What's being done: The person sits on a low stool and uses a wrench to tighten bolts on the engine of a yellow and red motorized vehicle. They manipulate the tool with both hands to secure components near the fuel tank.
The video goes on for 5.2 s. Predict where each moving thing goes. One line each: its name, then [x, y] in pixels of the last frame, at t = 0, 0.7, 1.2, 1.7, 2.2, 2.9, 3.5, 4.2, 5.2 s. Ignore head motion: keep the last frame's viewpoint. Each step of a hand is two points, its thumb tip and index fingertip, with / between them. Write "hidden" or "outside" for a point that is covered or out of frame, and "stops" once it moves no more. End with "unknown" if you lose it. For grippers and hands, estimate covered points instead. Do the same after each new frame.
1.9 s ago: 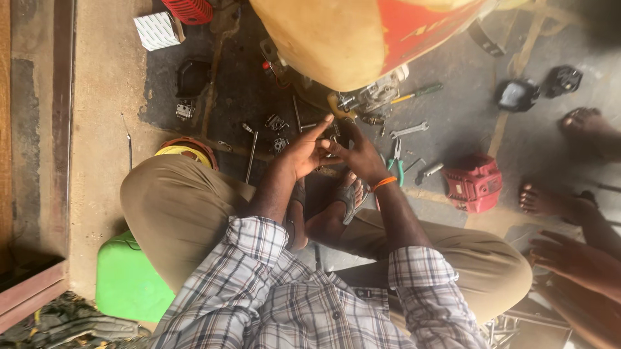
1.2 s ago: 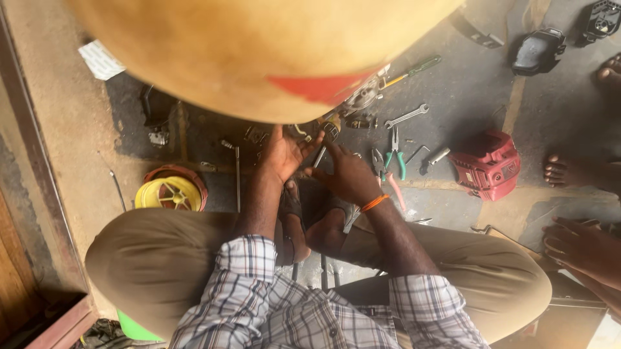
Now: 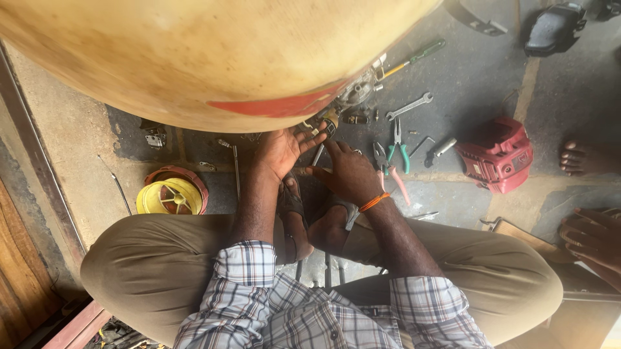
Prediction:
black plastic air filter housing: hidden hidden hidden [325, 126] [323, 125] [335, 94] [329, 77] stops
left hand: [285, 106]/[307, 105] [290, 108]/[305, 104] [295, 109]/[303, 104] [306, 106]/[315, 99] [307, 104]/[314, 94] [308, 86]/[318, 83] [327, 78]/[325, 66] [320, 84]/[317, 77] [307, 76]/[315, 71]
right hand: [310, 172]/[326, 139] [308, 171]/[324, 132] [336, 134]/[340, 120] [341, 119]/[335, 110] [341, 115]/[339, 118] [348, 111]/[356, 103] [315, 98]/[321, 72] [314, 95]/[319, 74] [317, 103]/[341, 70]

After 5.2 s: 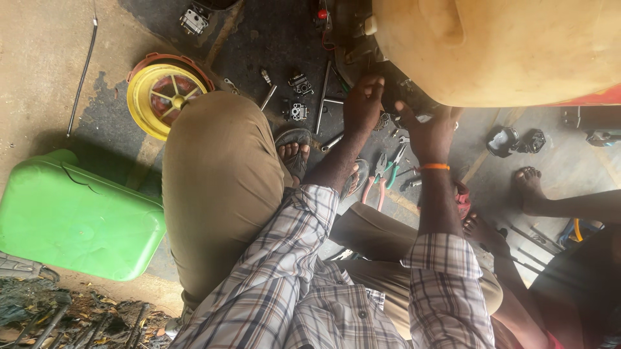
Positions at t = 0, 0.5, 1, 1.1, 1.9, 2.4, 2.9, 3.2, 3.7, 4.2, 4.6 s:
black plastic air filter housing: [403, 93] [399, 99] [390, 99] [384, 104] [385, 114] [385, 109] [395, 116] [396, 114] [402, 120] [409, 140] [374, 147]
left hand: [381, 80]/[378, 80] [402, 81]/[388, 70] [385, 73]/[376, 74] [384, 69]/[376, 68] [390, 79]/[368, 72] [383, 71]/[370, 68] [395, 88]/[385, 87] [395, 93]/[389, 84] [403, 87]/[401, 73] [347, 95]/[346, 96] [367, 109]/[362, 119]
right hand: [397, 107]/[429, 95] [401, 135]/[435, 111] [398, 128]/[436, 112] [398, 127]/[435, 113] [387, 119]/[421, 109] [385, 120]/[425, 105] [383, 125]/[419, 104] [377, 130]/[424, 97] [374, 133]/[425, 99] [394, 132]/[415, 121] [374, 165]/[374, 138]

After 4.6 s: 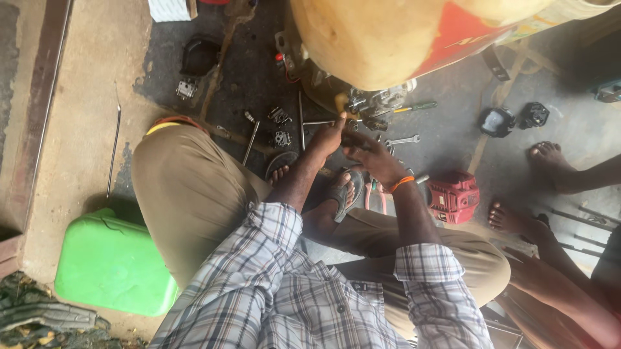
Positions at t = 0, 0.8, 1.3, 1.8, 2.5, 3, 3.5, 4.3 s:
black plastic air filter housing: [353, 142] [349, 171] [342, 171] [343, 170] [343, 170] [341, 167] [343, 170] [346, 178]
left hand: [342, 112]/[343, 124] [343, 97]/[341, 100] [344, 89]/[344, 94] [344, 93]/[341, 92] [336, 90]/[338, 95] [342, 91]/[345, 101] [355, 108]/[355, 119] [361, 113]/[354, 110]
right hand: [345, 152]/[345, 131] [341, 183]/[342, 157] [336, 183]/[339, 156] [336, 183]/[341, 155] [335, 183]/[341, 157] [332, 181]/[339, 155] [334, 179]/[337, 157] [341, 187]/[344, 171]

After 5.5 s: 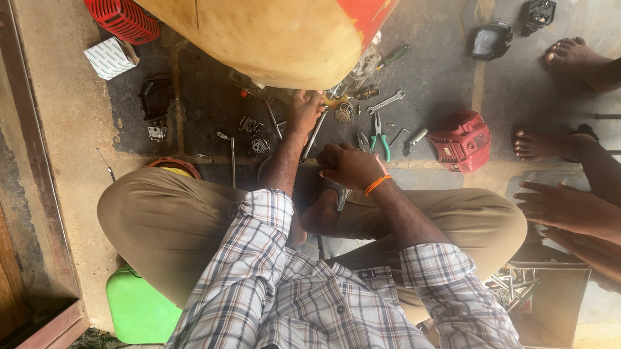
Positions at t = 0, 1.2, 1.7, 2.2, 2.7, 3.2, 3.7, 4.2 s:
black plastic air filter housing: [328, 159] [326, 153] [326, 155] [327, 154] [325, 157] [310, 152] [308, 147] [308, 147]
left hand: [320, 89]/[318, 90] [319, 85]/[325, 94] [318, 94]/[322, 101] [305, 94]/[311, 103] [318, 94]/[318, 96] [320, 90]/[322, 93] [322, 92]/[325, 98] [323, 92]/[322, 92]
right hand: [322, 174]/[326, 149] [324, 172]/[326, 154] [323, 171]/[325, 155] [322, 170]/[326, 153] [322, 173]/[325, 154] [307, 164]/[313, 150] [343, 116]/[339, 123] [335, 95]/[332, 91]

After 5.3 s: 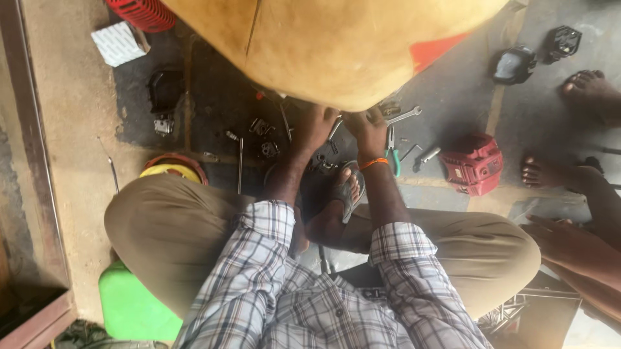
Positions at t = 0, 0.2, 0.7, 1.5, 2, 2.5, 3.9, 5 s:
pink-handled pliers: [382, 168] [382, 168] [382, 168] [365, 173] [331, 139] [327, 142] [325, 134] [377, 190]
left hand: [338, 105]/[332, 100] [328, 102]/[326, 104] [303, 137]/[262, 154] [331, 129]/[296, 140] [340, 106]/[329, 113] [349, 93]/[342, 97] [353, 93]/[347, 75] [313, 145]/[300, 145]
right hand: [358, 105]/[357, 101] [379, 110]/[382, 115] [379, 166]/[397, 169] [374, 172]/[369, 156] [318, 148]/[316, 150] [322, 145]/[321, 146] [315, 144]/[318, 137] [378, 151]/[385, 137]

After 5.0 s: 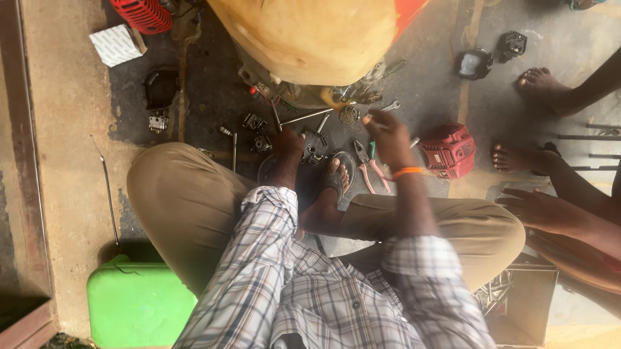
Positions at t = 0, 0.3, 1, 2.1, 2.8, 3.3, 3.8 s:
black plastic air filter housing: [311, 146] [315, 141] [332, 101] hidden hidden hidden hidden
left hand: [304, 134]/[292, 135] [311, 142]/[304, 145] [320, 93]/[320, 102] unknown
right hand: [366, 121]/[371, 111] [396, 118]/[402, 102] [337, 109]/[343, 99] [345, 116]/[347, 105] [353, 122]/[353, 115] [343, 122]/[343, 117] [341, 95]/[356, 92]

